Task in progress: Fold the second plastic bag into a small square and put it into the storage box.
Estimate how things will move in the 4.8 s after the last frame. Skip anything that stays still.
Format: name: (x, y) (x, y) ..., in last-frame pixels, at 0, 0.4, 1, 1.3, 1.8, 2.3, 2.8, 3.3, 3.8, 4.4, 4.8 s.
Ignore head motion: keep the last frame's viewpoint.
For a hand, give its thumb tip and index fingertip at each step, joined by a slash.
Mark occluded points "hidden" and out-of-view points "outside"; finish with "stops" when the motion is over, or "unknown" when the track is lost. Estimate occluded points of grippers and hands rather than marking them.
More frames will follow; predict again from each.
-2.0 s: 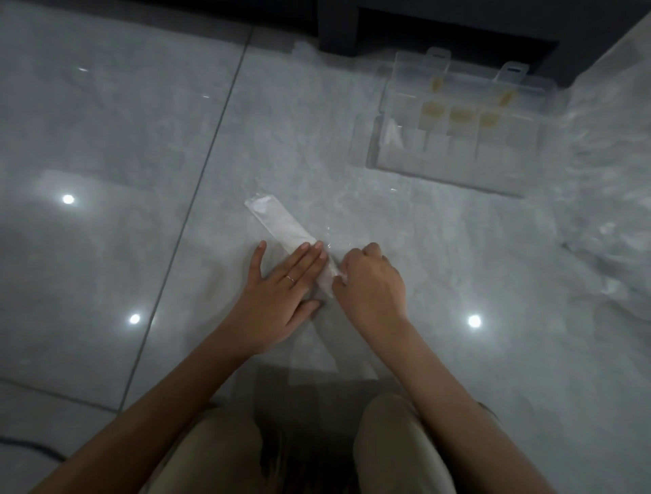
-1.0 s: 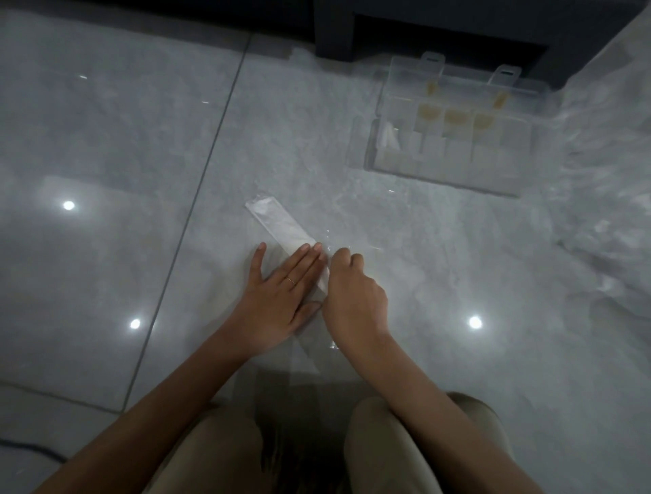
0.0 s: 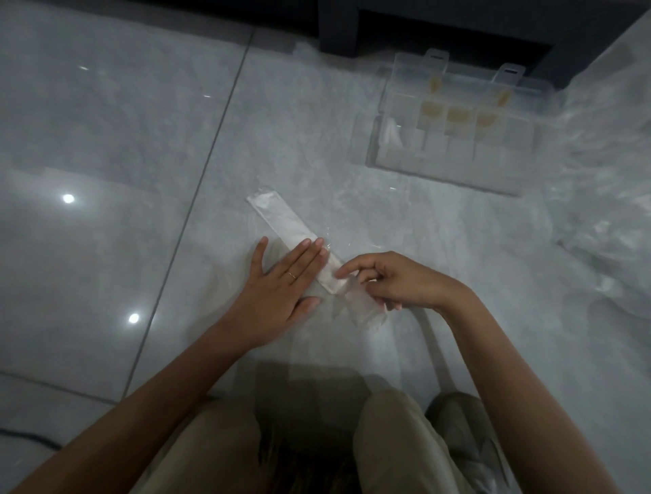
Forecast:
folded whitish plastic bag: (298, 238) (297, 237) (299, 235) (301, 233) (299, 235) (298, 237) (296, 236) (295, 235) (308, 238) (322, 256) (326, 251)
left hand: (316, 293)/(319, 250) (317, 295)/(319, 259) (319, 256)/(319, 249) (320, 253)/(320, 249) (316, 247)/(318, 244) (338, 291)/(350, 263) (314, 284)/(316, 242) (310, 283)/(316, 242) (323, 290)/(325, 269) (317, 264)/(313, 275) (324, 254)/(306, 276)
right hand: (371, 284)/(338, 274) (342, 275)/(343, 282) (358, 257)/(347, 252) (366, 304)/(340, 286) (357, 307)/(339, 281) (349, 312)/(338, 289) (367, 277)/(351, 268) (358, 256)/(354, 267) (337, 265)/(333, 269) (321, 234)/(329, 243) (338, 227)/(337, 237)

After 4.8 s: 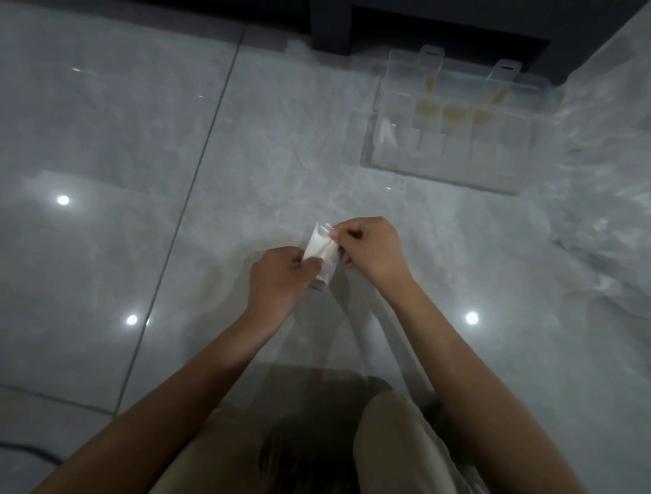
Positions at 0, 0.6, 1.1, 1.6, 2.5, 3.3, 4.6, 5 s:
folded whitish plastic bag: (321, 254) (323, 253) (322, 254) (320, 256) (321, 259) (325, 255) (330, 237) (329, 232)
left hand: (319, 257)/(301, 280) (309, 254)/(307, 262) (314, 262)/(292, 257) (310, 327)/(310, 281) (303, 329)/(313, 286) (300, 324)/(312, 286) (312, 221)/(320, 222) (284, 213)/(306, 227)
right hand: (333, 230)/(332, 239) (346, 237)/(345, 232) (353, 236)/(349, 235) (351, 234)/(350, 230) (333, 228)/(336, 216) (330, 235)/(330, 219) (367, 210)/(355, 222) (369, 207)/(359, 217)

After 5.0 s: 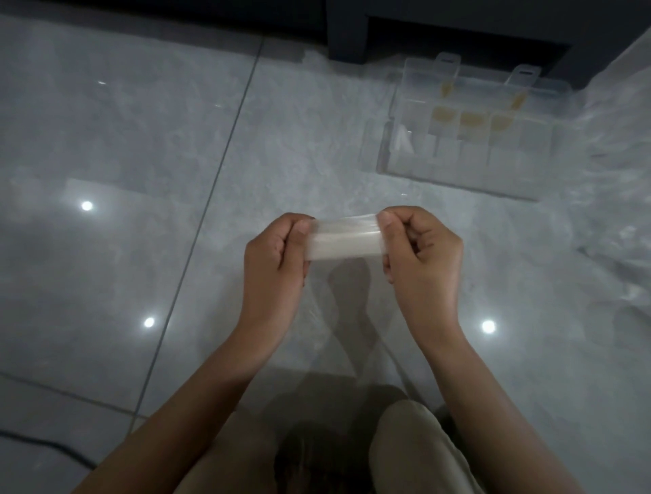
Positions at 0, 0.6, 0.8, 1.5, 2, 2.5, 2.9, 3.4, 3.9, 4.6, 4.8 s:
folded whitish plastic bag: (346, 238) (364, 256) (361, 246) (361, 250) (359, 246) (357, 253) (361, 251) (353, 245) (348, 244) (432, 106) (429, 108)
left hand: (302, 219)/(323, 233) (353, 264)/(355, 250) (348, 253)/(349, 236) (337, 228)/(355, 223) (354, 259)/(367, 244) (355, 262)/(360, 247) (360, 263)/(362, 241) (340, 217)/(350, 248) (336, 209)/(345, 240) (327, 208)/(342, 208) (334, 217)/(349, 220)
right hand: (386, 214)/(376, 223) (373, 227)/(368, 234) (349, 257)/(352, 244) (380, 243)/(365, 247) (383, 246)/(370, 254) (382, 253)/(374, 264) (372, 220)/(369, 241) (360, 220)/(359, 234) (360, 217)/(353, 232) (438, 105)/(449, 106) (434, 111)/(433, 109)

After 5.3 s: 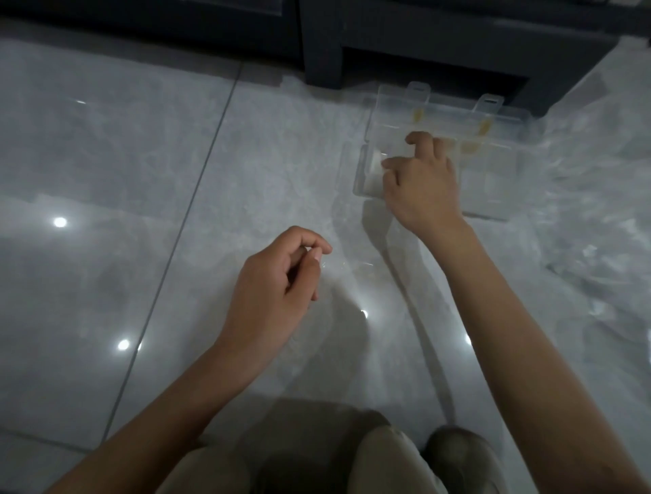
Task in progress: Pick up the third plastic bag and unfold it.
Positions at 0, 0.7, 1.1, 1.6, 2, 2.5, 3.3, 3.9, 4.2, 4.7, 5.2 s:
crumpled clear plastic bag: hidden hidden (588, 266) (412, 257) (374, 254) (369, 261) (355, 276) (353, 312) (349, 296) (357, 293) (353, 287)
left hand: (315, 249)/(328, 255) (352, 255)/(365, 261) (379, 272)/(397, 281) (421, 317)/(420, 235) (370, 264)/(363, 228) (324, 230)/(327, 237) (351, 239)/(365, 227) (381, 285)/(392, 254) (372, 276)/(367, 225) (365, 272)/(337, 245) (334, 238)/(341, 238)
right hand: (394, 166)/(388, 163) (447, 210)/(425, 187) (536, 280)/(553, 258) (517, 272)/(467, 245) (455, 241)/(457, 231) (455, 245)/(460, 236) (431, 236)/(426, 229) (414, 233)/(405, 227) (423, 237)/(407, 236) (418, 237)/(407, 236) (434, 235)/(420, 237)

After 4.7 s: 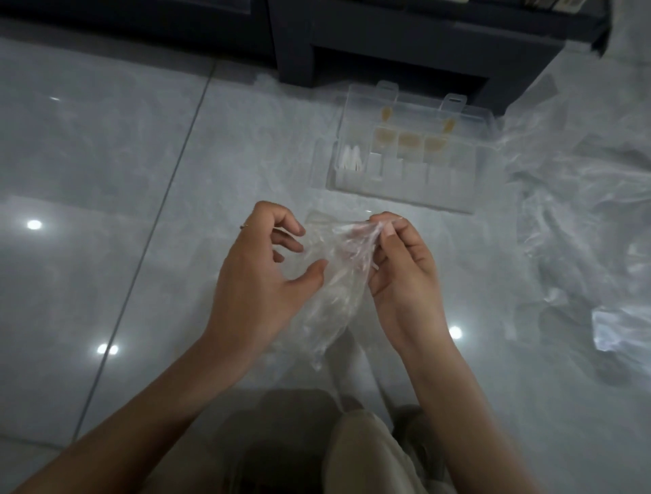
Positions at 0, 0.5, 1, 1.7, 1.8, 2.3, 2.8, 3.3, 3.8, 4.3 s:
crumpled clear plastic bag: (328, 283) (323, 277) (344, 274) (323, 278) (323, 292) (318, 292) (315, 298) (313, 286) (308, 288) (319, 282)
left hand: (329, 261)/(300, 234) (297, 227)/(304, 228) (340, 274)/(329, 233) (287, 220)/(294, 207) (321, 247)/(312, 202) (289, 227)/(290, 215) (282, 222)/(281, 206) (261, 213)/(259, 203) (255, 218)/(256, 213) (241, 217)/(266, 212)
right hand: (379, 227)/(366, 225) (395, 225)/(380, 226) (393, 223)/(390, 218) (384, 221)/(383, 221) (361, 228)/(365, 230) (340, 293)/(348, 233) (343, 263)/(336, 251) (380, 252)/(369, 238) (360, 262)/(353, 243) (390, 234)/(380, 233)

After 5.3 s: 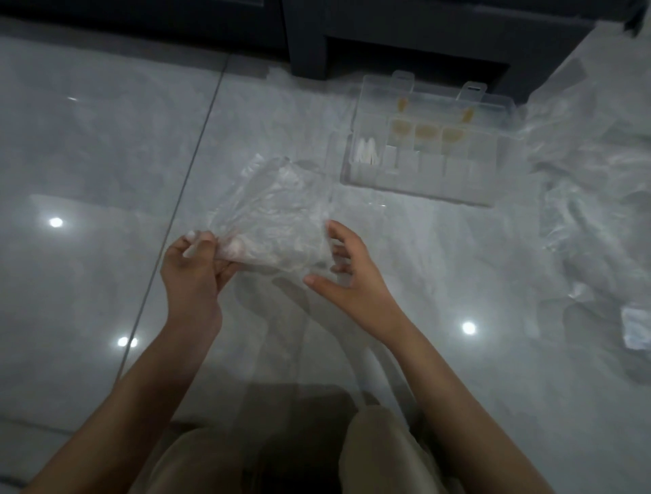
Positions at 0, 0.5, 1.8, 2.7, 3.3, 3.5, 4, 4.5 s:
crumpled clear plastic bag: (273, 219) (275, 218) (314, 308) (320, 301) (324, 294) (329, 294) (329, 287) (332, 269)
left hand: (208, 230)/(212, 228) (207, 229)/(220, 219) (229, 269)/(233, 257) (272, 236)/(272, 246) (233, 242)/(235, 253) (240, 243)/(243, 250) (240, 242)/(245, 245) (240, 236)/(245, 238)
right hand: (304, 279)/(319, 228) (336, 273)/(348, 265) (398, 276)/(394, 232) (379, 281)/(369, 272) (409, 263)/(424, 286) (419, 267)/(435, 293) (410, 247)/(419, 259) (411, 218)/(409, 205)

